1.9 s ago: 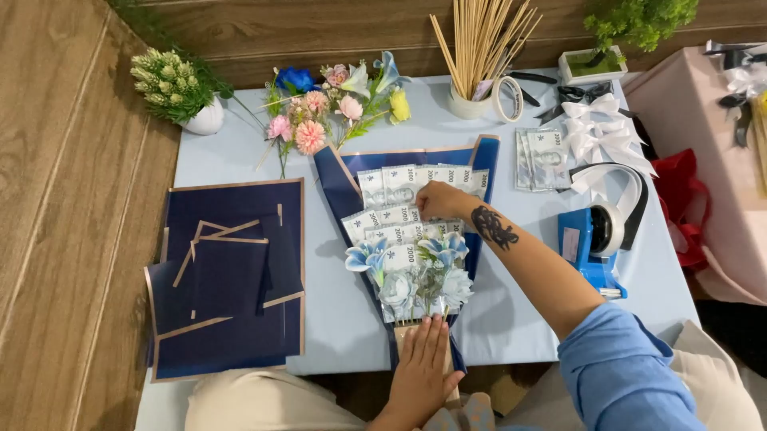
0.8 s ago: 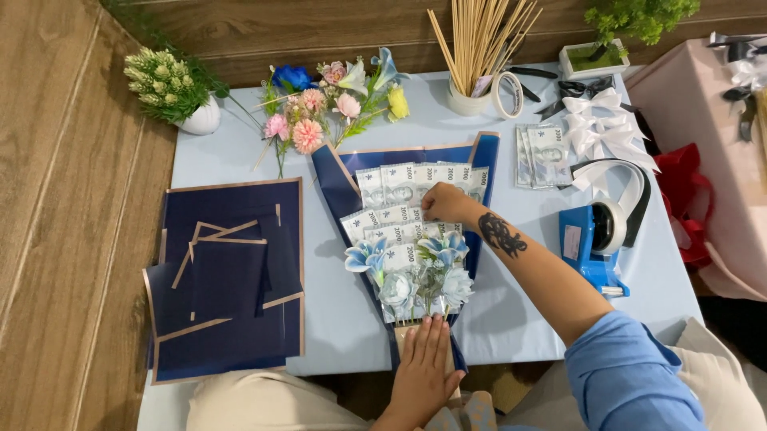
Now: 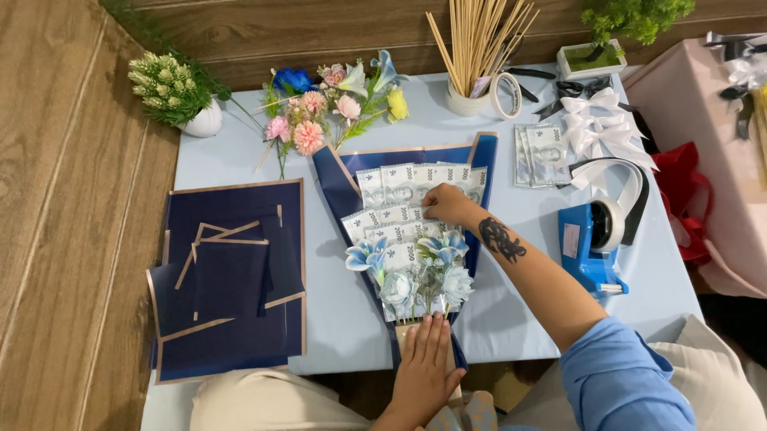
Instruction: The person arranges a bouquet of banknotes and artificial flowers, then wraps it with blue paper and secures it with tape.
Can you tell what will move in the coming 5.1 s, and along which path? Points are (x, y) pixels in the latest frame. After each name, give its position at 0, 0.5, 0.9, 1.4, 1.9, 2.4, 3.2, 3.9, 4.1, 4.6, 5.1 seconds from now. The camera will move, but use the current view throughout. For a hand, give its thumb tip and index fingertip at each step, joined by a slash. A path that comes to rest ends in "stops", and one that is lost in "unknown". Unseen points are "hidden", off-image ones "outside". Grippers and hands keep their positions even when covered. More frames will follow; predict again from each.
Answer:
banknote and flower bouquet in blue paper: (411, 235) (411, 234) (414, 236) (414, 235) (423, 236) (450, 223) (446, 224) (440, 220) (439, 225) (434, 227) (435, 237)
left hand: (467, 368)/(447, 323) (453, 363)/(446, 322) (393, 332)/(398, 327) (408, 335)/(402, 320) (423, 345)/(394, 314) (430, 360)/(417, 311) (399, 351)/(394, 319) (347, 283)/(335, 261) (353, 271)/(330, 246) (360, 281)/(370, 279) (375, 286)/(369, 286)
right hand: (425, 214)/(424, 215) (491, 167)/(486, 172) (510, 226)/(503, 230) (479, 311)/(472, 303) (461, 344)/(457, 322) (459, 360)/(461, 309) (462, 348)/(473, 324) (466, 352)/(471, 344) (463, 351)/(466, 339) (463, 364)/(465, 334) (472, 365)/(477, 358)

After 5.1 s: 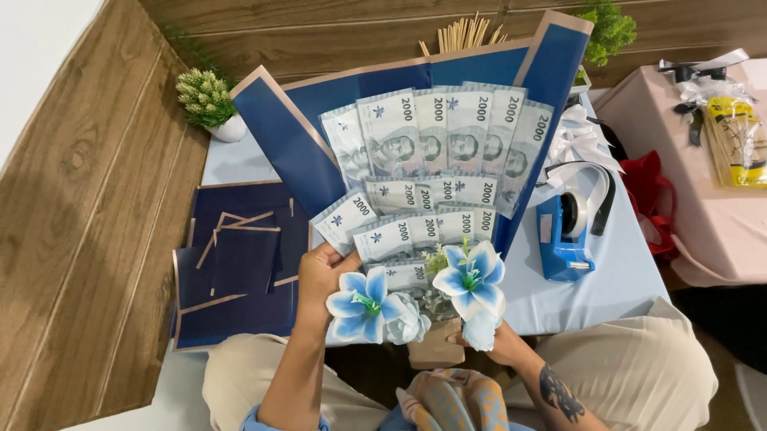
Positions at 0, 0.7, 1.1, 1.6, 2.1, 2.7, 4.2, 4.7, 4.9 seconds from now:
banknote and flower bouquet in blue paper: (423, 215) (419, 215) (417, 217) (422, 213) (421, 215) (416, 219) (404, 221) (401, 224) (397, 227)
left hand: (370, 246)/(365, 248) (340, 245)/(338, 238) (372, 200)/(377, 169) (388, 205)/(379, 202) (380, 213)/(379, 189) (381, 223)/(377, 184) (418, 201)/(417, 189) (444, 205)/(447, 194) (443, 208)/(451, 206)

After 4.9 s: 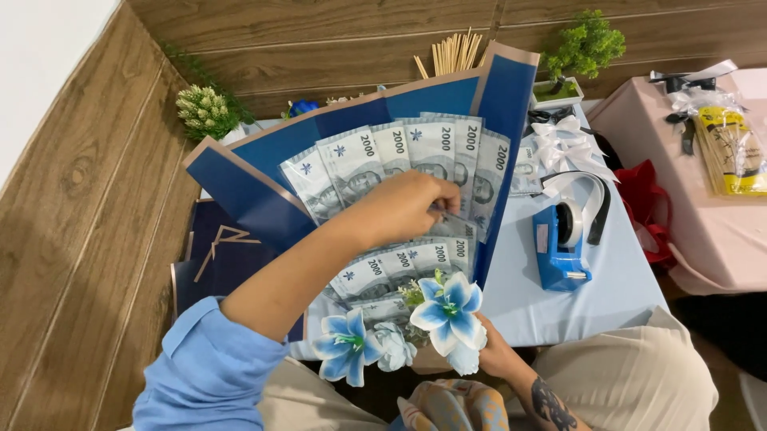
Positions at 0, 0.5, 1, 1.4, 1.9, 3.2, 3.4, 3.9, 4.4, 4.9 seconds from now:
banknote and flower bouquet in blue paper: (394, 238) (426, 223) (421, 183) (381, 186) (391, 202) (394, 204) (382, 201) (375, 199) (380, 202) (389, 214)
left hand: (438, 220)/(446, 218) (446, 176)/(467, 152) (418, 325)/(396, 275) (402, 308)/(403, 290) (402, 306)/(378, 304) (361, 315)/(341, 302) (362, 316)/(342, 303) (362, 319)/(340, 305) (366, 322)/(342, 306) (373, 317)/(345, 303)
right hand: (447, 340)/(472, 335) (448, 337)/(477, 334) (440, 319)/(451, 301) (473, 242)/(462, 220) (479, 225)/(462, 220) (439, 249)/(443, 245) (441, 248)/(447, 244) (427, 254)/(431, 244) (432, 256)/(434, 248) (457, 234)/(448, 228)

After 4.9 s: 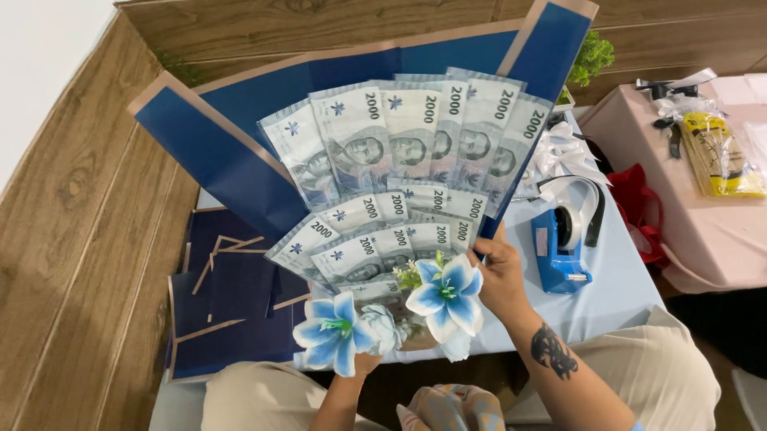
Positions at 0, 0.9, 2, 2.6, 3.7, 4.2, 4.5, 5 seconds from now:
banknote and flower bouquet in blue paper: (388, 224) (384, 219) (418, 238) (424, 243) stops
left hand: (373, 328)/(344, 314) (408, 325)/(360, 315) (432, 329)/(416, 310) (399, 317)/(400, 312) (401, 322)/(407, 319) stops
right hand: (460, 243)/(451, 237) (445, 249)/(446, 242) (450, 340)/(459, 311) (442, 337)/(444, 312) (427, 346)/(428, 321) (431, 345)/(432, 319) stops

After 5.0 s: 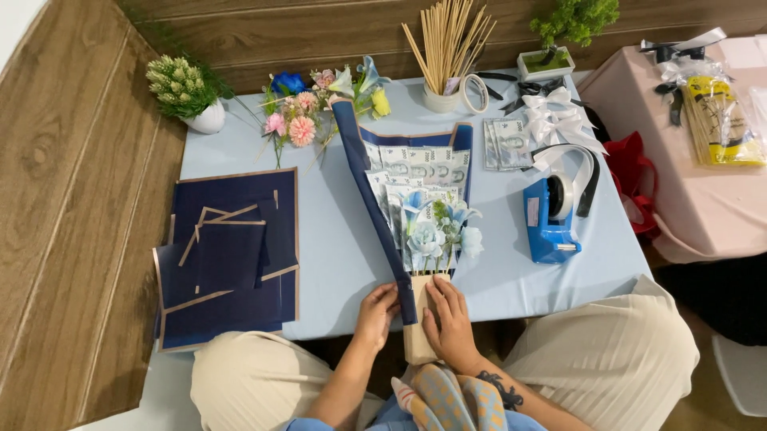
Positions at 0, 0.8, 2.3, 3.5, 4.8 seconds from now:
banknote and flower bouquet in blue paper: (418, 211) (418, 212) (411, 213) (418, 185) (399, 182)
left hand: (396, 288)/(401, 286) (399, 291)/(402, 287) (387, 294)/(395, 290) (420, 294)/(418, 272) (415, 271)/(415, 269)
right hand: (427, 309)/(427, 283) (426, 308)/(426, 284) (420, 310)/(420, 287) (452, 309)/(453, 266) (437, 317)/(441, 255)

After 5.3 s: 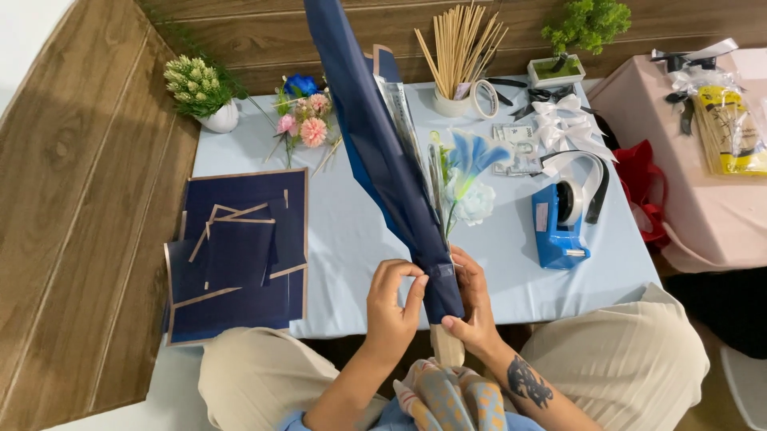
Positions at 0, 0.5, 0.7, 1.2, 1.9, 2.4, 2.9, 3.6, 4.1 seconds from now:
banknote and flower bouquet in blue paper: (410, 183) (407, 183) (407, 183) (409, 184) (410, 183) (415, 177) (414, 178) (411, 209) (409, 209)
left hand: (421, 276)/(422, 276) (422, 280)/(420, 273) (422, 278)/(422, 274) (423, 281)/(416, 263) (418, 271)/(421, 276) (414, 271)/(416, 271) (404, 259)/(409, 261) (398, 270)/(394, 277) (399, 271)/(399, 276)
right hand: (445, 318)/(451, 257) (441, 320)/(450, 258) (441, 320)/(450, 257) (442, 318)/(451, 259) (441, 316)/(452, 258) (431, 309)/(460, 250) (425, 301)/(456, 252) (399, 315)/(409, 283) (399, 283)/(402, 282)

